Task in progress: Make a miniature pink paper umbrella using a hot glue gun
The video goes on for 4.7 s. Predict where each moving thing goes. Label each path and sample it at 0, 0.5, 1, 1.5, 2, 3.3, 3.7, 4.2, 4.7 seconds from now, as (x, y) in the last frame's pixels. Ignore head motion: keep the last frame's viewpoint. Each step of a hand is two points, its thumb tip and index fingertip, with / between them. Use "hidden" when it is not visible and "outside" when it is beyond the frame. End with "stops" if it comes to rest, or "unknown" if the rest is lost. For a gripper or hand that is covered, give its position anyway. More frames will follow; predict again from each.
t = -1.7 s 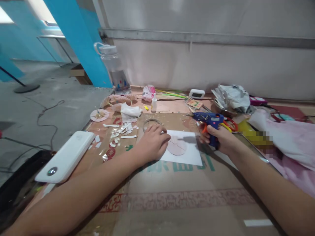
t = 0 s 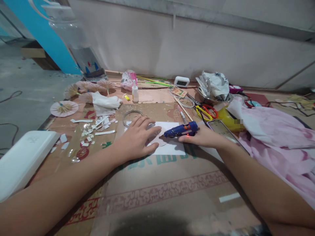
right hand: (177, 140)/(173, 135) (176, 140)/(173, 136) (176, 141)/(173, 137) (176, 141)/(172, 136) (176, 142)/(172, 136) (178, 142)/(175, 137) (178, 143)/(173, 137) (178, 145)/(173, 139) (179, 147)/(174, 140)

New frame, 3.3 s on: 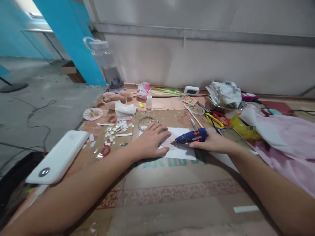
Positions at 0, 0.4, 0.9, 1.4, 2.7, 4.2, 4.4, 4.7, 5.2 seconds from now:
blue hot glue gun: (194, 136) (195, 137) (196, 139) (195, 140) (194, 139) (199, 116) (191, 115) (182, 115) (182, 115)
left hand: (169, 149)/(172, 136) (169, 149)/(172, 136) (169, 149)/(172, 136) (169, 149)/(172, 136) (168, 148)/(171, 136) (170, 147)/(168, 135) (161, 130)/(161, 128) (148, 126)/(148, 128) (156, 124)/(153, 124)
right hand: (189, 147)/(186, 143) (189, 148)/(184, 143) (190, 150)/(184, 144) (190, 151)/(185, 146) (190, 149)/(185, 144) (195, 110)/(197, 119) unknown

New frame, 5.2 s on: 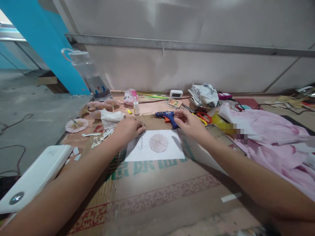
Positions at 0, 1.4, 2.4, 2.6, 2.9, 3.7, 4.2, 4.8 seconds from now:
short thin umbrella rib: (142, 139) (160, 136) (162, 141) (161, 143) (161, 145) (162, 145) (160, 146) (160, 149)
left hand: (144, 128)/(142, 129) (160, 138)/(157, 142) (156, 141)/(159, 135) (158, 145)/(160, 135) (159, 148)/(162, 136) (158, 150)/(164, 139) (158, 150)/(163, 141) (157, 150)/(162, 141)
right hand: (174, 120)/(173, 114) (162, 136)/(159, 137) (164, 137)/(164, 139) (162, 139)/(162, 141) (162, 140)/(161, 143) (163, 140)/(163, 142) (161, 141)/(161, 144) (160, 142)/(161, 145)

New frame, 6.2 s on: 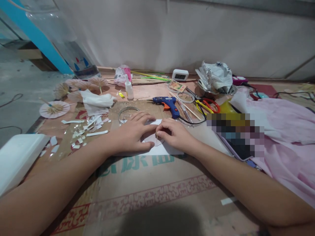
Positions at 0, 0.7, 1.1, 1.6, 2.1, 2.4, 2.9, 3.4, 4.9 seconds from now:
right hand: (158, 133)/(158, 136) (156, 134)/(156, 138) (156, 135)/(156, 137) (158, 133)/(154, 137) (159, 138)/(154, 143) (161, 133)/(156, 139) (160, 137)/(155, 142) (160, 135)/(155, 141) (168, 117)/(171, 130)

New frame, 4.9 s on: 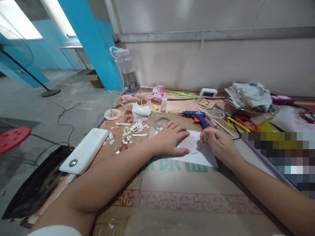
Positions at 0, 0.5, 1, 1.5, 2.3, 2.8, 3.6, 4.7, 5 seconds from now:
left hand: (189, 153)/(190, 136) (189, 154)/(188, 136) (190, 151)/(189, 137) (188, 151)/(191, 141) (190, 153)/(194, 142) (190, 153)/(194, 142) (190, 153)/(194, 141) (189, 149)/(183, 140) (185, 142)/(186, 137)
right hand: (204, 128)/(204, 141) (202, 131)/(201, 134) (199, 143)/(191, 146) (200, 146)/(191, 151) (199, 147)/(191, 152) (202, 144)/(193, 149) (201, 146)/(191, 149) (204, 136)/(201, 137) (209, 130)/(207, 123)

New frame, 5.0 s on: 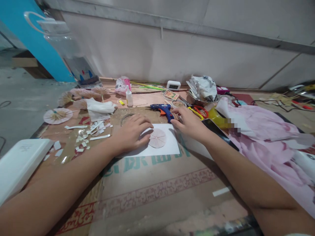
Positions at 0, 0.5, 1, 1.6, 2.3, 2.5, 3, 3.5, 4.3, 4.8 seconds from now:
blue hot glue gun: (163, 109) (163, 109) (180, 102) (186, 110) (183, 115) (185, 114) (191, 113) (185, 118) (179, 127) (179, 126)
left hand: (151, 136)/(153, 131) (157, 146)/(147, 136) (155, 140)/(146, 133) (153, 143)/(154, 133) (154, 145)/(151, 134) (154, 143)/(151, 133) (154, 142)/(151, 131) (151, 141)/(147, 133) (155, 145)/(156, 132) (148, 124)/(152, 127)
right hand: (172, 120)/(171, 114) (164, 118)/(167, 110) (173, 114)/(176, 109) (181, 114)/(180, 118) (179, 116)/(178, 122) (182, 114)/(179, 120) (185, 116)/(183, 122) (179, 122)/(179, 128) (173, 135)/(179, 136) (174, 133)/(180, 135)

